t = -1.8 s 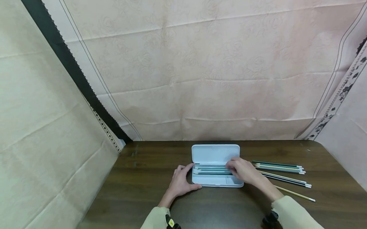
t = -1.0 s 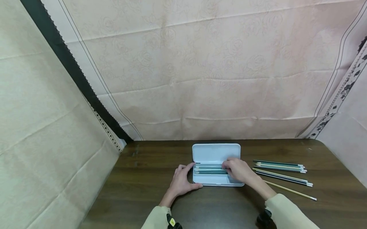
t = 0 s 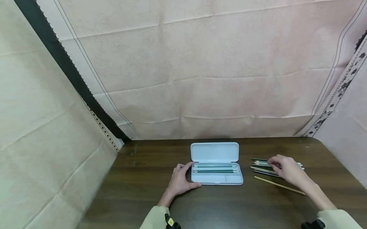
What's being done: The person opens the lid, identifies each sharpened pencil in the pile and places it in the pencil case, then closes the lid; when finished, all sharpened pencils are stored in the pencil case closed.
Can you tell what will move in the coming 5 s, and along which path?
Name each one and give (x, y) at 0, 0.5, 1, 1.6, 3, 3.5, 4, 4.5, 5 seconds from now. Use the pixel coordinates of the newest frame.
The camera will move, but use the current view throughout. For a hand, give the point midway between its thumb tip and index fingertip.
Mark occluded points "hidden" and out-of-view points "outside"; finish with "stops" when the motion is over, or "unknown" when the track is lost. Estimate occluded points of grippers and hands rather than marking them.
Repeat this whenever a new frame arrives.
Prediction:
green pencil: (264, 164) (264, 164) (264, 164) (278, 164) (276, 165) (271, 166) (262, 166) (251, 168) (240, 167)
right hand: (268, 165) (284, 168) (289, 167) (288, 168) (286, 168) (280, 168) (271, 168) (258, 169) (248, 169)

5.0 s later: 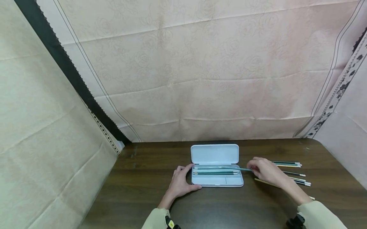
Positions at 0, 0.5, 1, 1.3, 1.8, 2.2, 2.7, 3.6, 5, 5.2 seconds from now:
green pencil: (240, 169) (228, 169) (220, 169) (216, 169) stops
yellow pencil: (285, 166) (285, 166) (285, 166) (285, 166) (285, 166) (285, 166) (285, 166) (285, 166) (276, 165) (276, 166)
right hand: (248, 170) (238, 170) (231, 169) (228, 169) (224, 169) (222, 169) (224, 169) (274, 165) (288, 168) (289, 168)

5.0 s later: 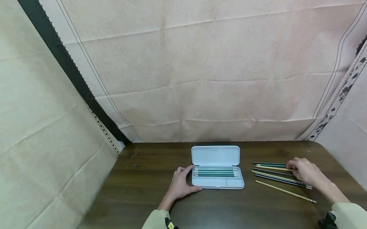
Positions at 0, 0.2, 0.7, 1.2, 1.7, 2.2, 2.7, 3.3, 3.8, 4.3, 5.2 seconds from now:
yellow pencil: (278, 168) (278, 168) (278, 169) (277, 168) (269, 169) (261, 170) (251, 172) (240, 171) (232, 171) (224, 172) (216, 174)
right hand: (289, 171) (290, 171) (290, 171) (288, 171) (280, 172) (271, 173) (260, 173) (250, 173) (241, 173) (234, 174) (227, 175)

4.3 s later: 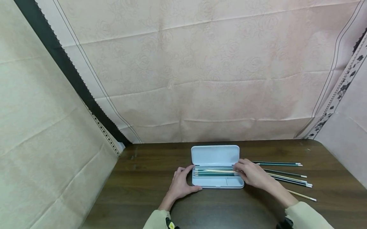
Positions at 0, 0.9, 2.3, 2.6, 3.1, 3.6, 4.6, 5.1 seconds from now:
yellow pencil: (224, 171) (216, 174) stops
right hand: (234, 173) (227, 175) (255, 164) (265, 165) (282, 166) (288, 168) (292, 168) (292, 168)

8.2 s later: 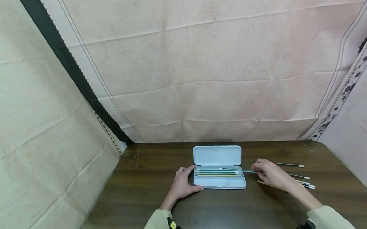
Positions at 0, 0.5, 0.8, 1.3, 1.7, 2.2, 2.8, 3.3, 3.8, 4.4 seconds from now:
green pencil: (242, 170) (235, 170) (229, 170) (221, 170) (218, 170) stops
right hand: (253, 172) (245, 173) (241, 172) (234, 173) (230, 172) (229, 173) (233, 170) (245, 156) (247, 149) (239, 148)

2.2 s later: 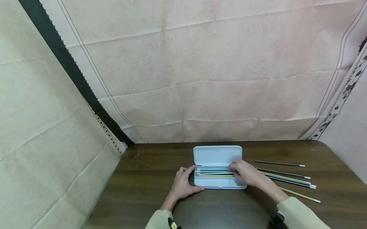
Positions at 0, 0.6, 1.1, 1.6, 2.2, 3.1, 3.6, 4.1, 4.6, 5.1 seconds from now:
left hand: (200, 176) (200, 176) (200, 176) (200, 177) (199, 176) (199, 176) (199, 176) (199, 176) (197, 173) (189, 161)
right hand: (230, 173) (233, 170) (246, 156) (247, 149) (240, 148) (240, 151) (240, 155) (240, 157) (240, 159) (240, 161)

